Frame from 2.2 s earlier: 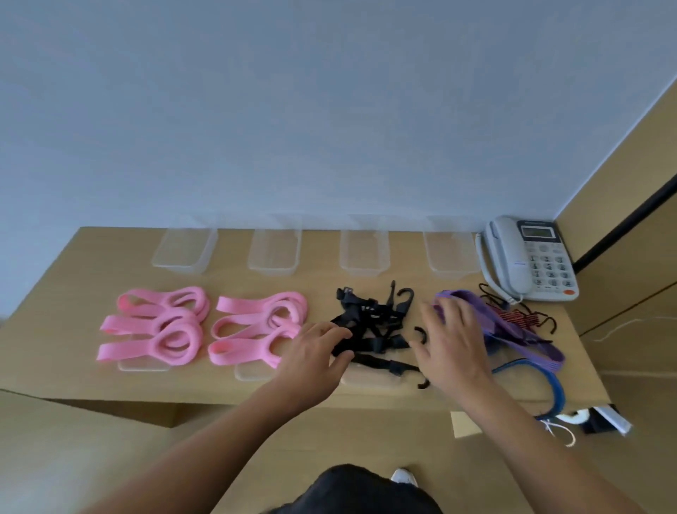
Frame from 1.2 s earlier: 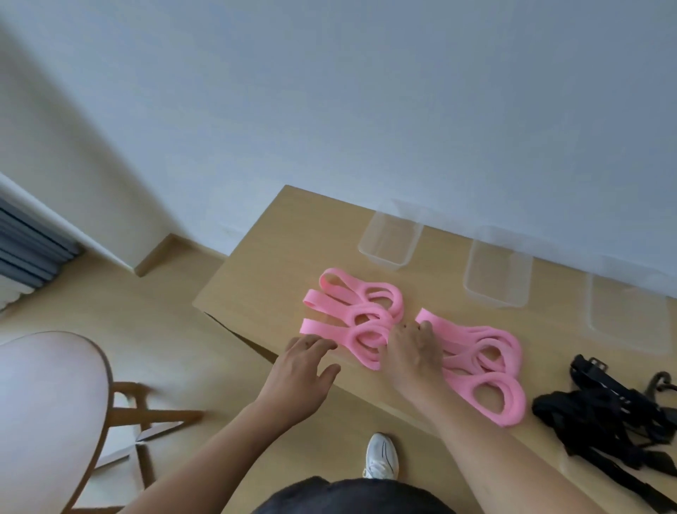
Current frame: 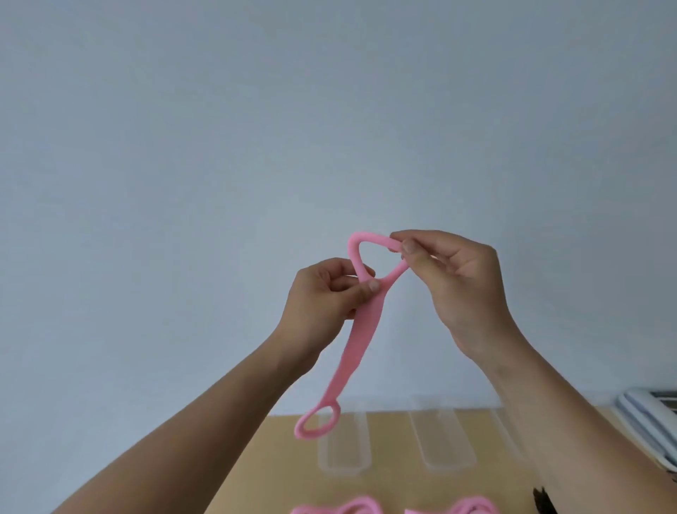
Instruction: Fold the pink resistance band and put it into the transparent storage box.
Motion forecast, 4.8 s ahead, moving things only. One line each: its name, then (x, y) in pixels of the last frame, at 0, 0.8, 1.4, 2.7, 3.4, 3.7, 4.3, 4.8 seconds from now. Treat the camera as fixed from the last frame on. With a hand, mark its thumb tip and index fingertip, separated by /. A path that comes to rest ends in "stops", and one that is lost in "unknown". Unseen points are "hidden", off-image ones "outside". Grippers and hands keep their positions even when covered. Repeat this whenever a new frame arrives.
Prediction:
pink resistance band: (362, 331) (360, 270) (381, 281) (374, 285) (393, 295) (403, 301) (394, 310) (381, 313)
left hand: (374, 283)/(370, 278) (360, 181)/(381, 176) (366, 194)/(373, 177) (379, 215)/(383, 215) (402, 251)/(415, 251) (408, 254)/(431, 253) (409, 224)/(424, 237) (384, 236)/(410, 243)
right hand: (409, 244)/(396, 238) (383, 181)/(369, 168) (394, 178)/(386, 176) (390, 220)/(375, 199) (425, 210)/(416, 197) (441, 214)/(427, 203) (430, 221)/(415, 207) (422, 221)/(415, 191)

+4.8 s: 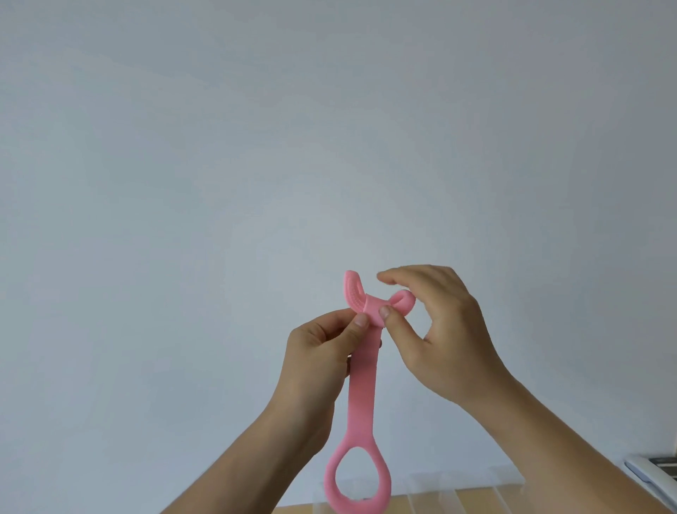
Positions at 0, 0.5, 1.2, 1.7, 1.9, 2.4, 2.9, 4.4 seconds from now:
pink resistance band: (363, 382) (362, 372) (360, 363) (358, 362) (370, 370) (370, 372) (367, 370) (368, 376)
left hand: (362, 316)/(383, 321) (365, 320)/(381, 334) (343, 287)/(373, 305) (357, 312)/(377, 315) (362, 311)/(384, 318) (369, 324)/(384, 337) (366, 331)/(378, 331) (361, 342)/(380, 355)
right hand: (390, 304)/(383, 281) (381, 309)/(374, 305) (369, 312)/(357, 302) (373, 317)/(357, 308) (373, 316)/(366, 306) (377, 335)/(371, 319) (377, 337)/(369, 327) (377, 345)/(370, 338)

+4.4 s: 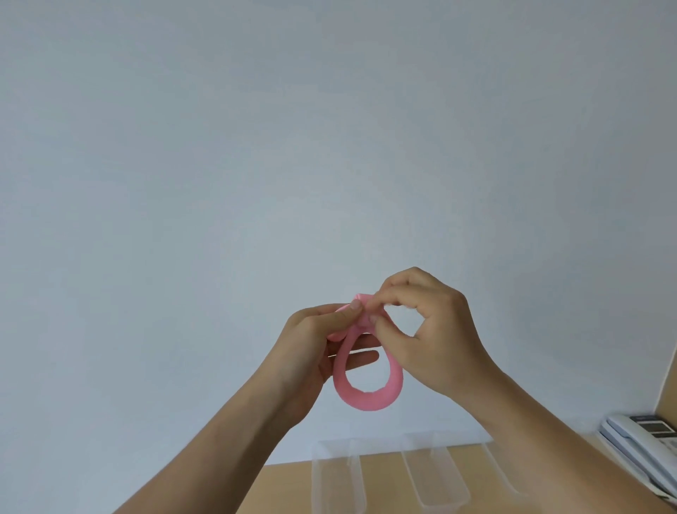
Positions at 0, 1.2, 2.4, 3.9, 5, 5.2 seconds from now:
pink resistance band: (366, 341) (296, 362) (326, 448) (327, 470) (325, 468) (328, 462)
left hand: (359, 308)/(378, 321) (300, 335)/(311, 360) (327, 415)/(335, 434) (320, 468)/(325, 469) (315, 493)/(313, 488) (311, 488)/(308, 483)
right hand: (375, 310)/(368, 303) (323, 356)/(308, 359) (343, 464)/(336, 454) (334, 481)/(333, 451) (347, 492)/(333, 466) (345, 472)/(336, 455)

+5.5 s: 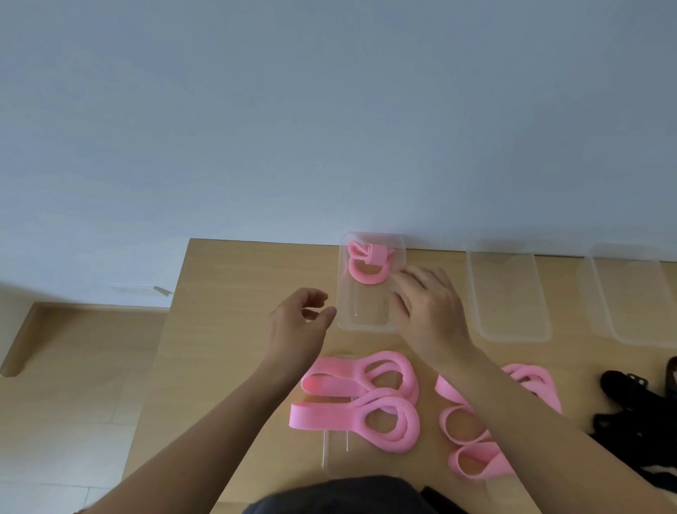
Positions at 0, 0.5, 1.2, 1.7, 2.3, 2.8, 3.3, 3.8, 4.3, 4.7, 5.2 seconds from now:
pink resistance band: (354, 416) (354, 416) (373, 493) hidden hidden hidden hidden hidden hidden hidden hidden
left hand: (328, 306)/(326, 296) (342, 383)/(347, 368) (380, 424)/(388, 420) unknown
right hand: (403, 295)/(398, 283) (393, 410)/(397, 385) (559, 458)/(514, 465) unknown

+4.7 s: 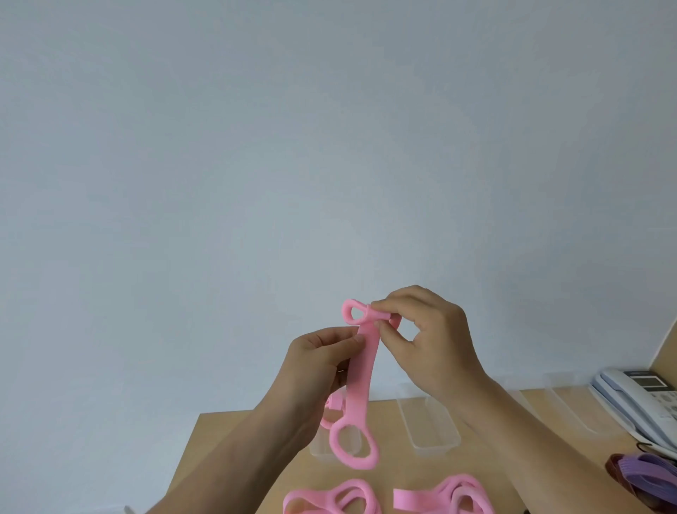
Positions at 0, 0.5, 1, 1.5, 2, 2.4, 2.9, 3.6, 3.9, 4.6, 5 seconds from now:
pink resistance band: (359, 379) (355, 384) (355, 386) (357, 385) (360, 399) (362, 400) (361, 402) (355, 403) (351, 398) (341, 395) (335, 396)
left hand: (359, 341)/(374, 341) (360, 331)/(374, 337) (360, 346)/(374, 336) (365, 344)/(377, 347) (367, 348)/(381, 346) (331, 326)/(365, 351) (353, 357)/(370, 357) (351, 370)/(368, 370) (348, 362)/(364, 367) (338, 373)/(354, 366) (334, 353)/(354, 370)
right hand: (388, 320)/(374, 311) (377, 333)/(365, 324) (375, 338)/(367, 323) (388, 350)/(373, 338) (373, 344)/(372, 343) (377, 341)/(370, 334) (371, 356)/(356, 348) (368, 350)/(360, 339) (363, 352)/(358, 341) (358, 365)/(347, 351) (352, 367)/(347, 354)

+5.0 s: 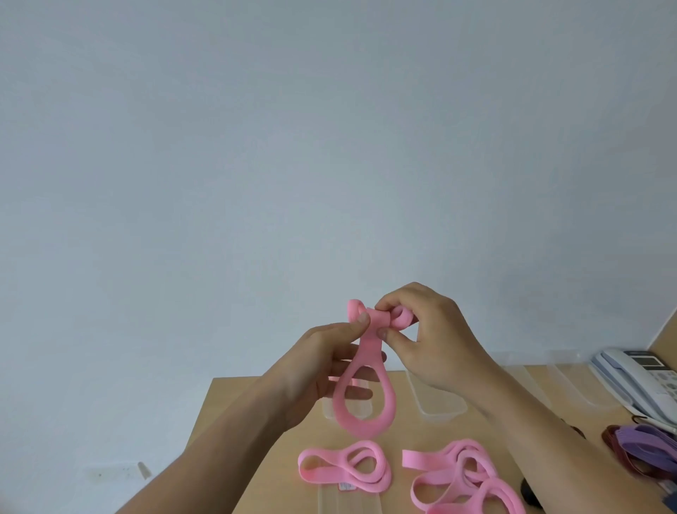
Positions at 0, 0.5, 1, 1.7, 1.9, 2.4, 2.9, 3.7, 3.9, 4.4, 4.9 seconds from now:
pink resistance band: (368, 355) (341, 370) (313, 409) (327, 397) (335, 399) (350, 391) stops
pink resistance band: (344, 467) (344, 467) (344, 467) (344, 467) (344, 467) (344, 467) (344, 467) (344, 467) (344, 467) (344, 467) (344, 443)
left hand: (369, 314)/(384, 332) (336, 342)/(355, 350) (308, 402)/(332, 374) (330, 399)/(338, 387) (336, 404)/(346, 387) (330, 384)/(323, 381) (324, 401)/(321, 391) (328, 402)/(321, 391) (329, 400)/(322, 388) (309, 428)/(309, 418) (327, 437)/(334, 422)
right hand: (383, 329)/(380, 316) (351, 359)/(345, 351) (326, 383)/(314, 367) (337, 395)/(327, 385) (339, 418)/(333, 388) (357, 401)/(351, 379) (350, 401)/(345, 386) (347, 387)/(346, 379) (348, 369)/(348, 366) (364, 432)/(377, 433) (354, 420)/(354, 416)

